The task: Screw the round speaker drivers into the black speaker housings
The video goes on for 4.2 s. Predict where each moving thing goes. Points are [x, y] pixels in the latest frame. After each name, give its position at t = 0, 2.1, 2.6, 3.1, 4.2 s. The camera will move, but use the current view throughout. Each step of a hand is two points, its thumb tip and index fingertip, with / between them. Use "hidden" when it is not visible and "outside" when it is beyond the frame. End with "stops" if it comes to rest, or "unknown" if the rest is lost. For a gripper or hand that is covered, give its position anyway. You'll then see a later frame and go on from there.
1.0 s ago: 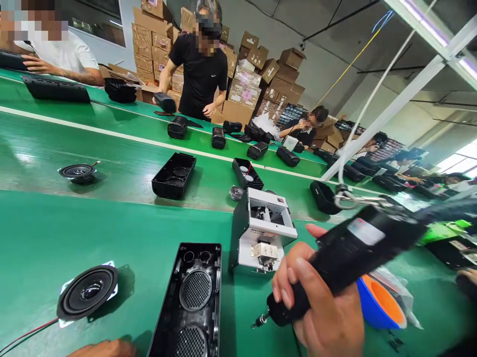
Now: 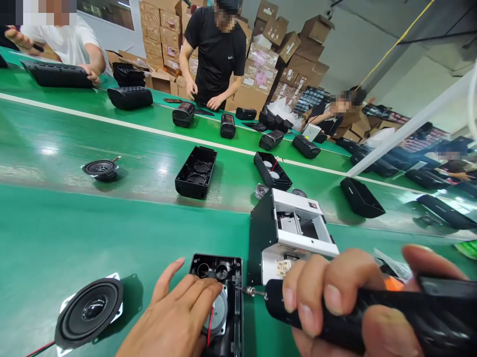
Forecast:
black electric screwdriver: [373, 315] hidden outside outside hidden
round speaker driver: [212, 309] hidden [219, 310] [222, 310] [225, 311]

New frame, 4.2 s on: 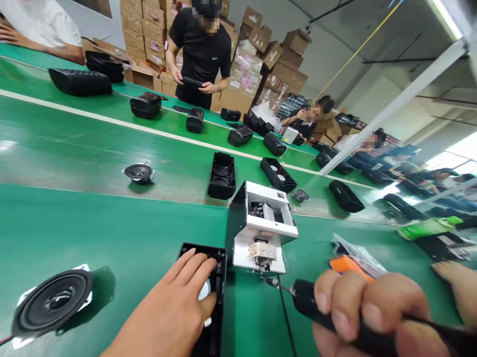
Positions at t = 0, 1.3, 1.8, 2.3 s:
left hand: [200, 314]/[213, 297] [193, 336]/[207, 356] [254, 220]/[260, 195] [171, 315]/[195, 317]

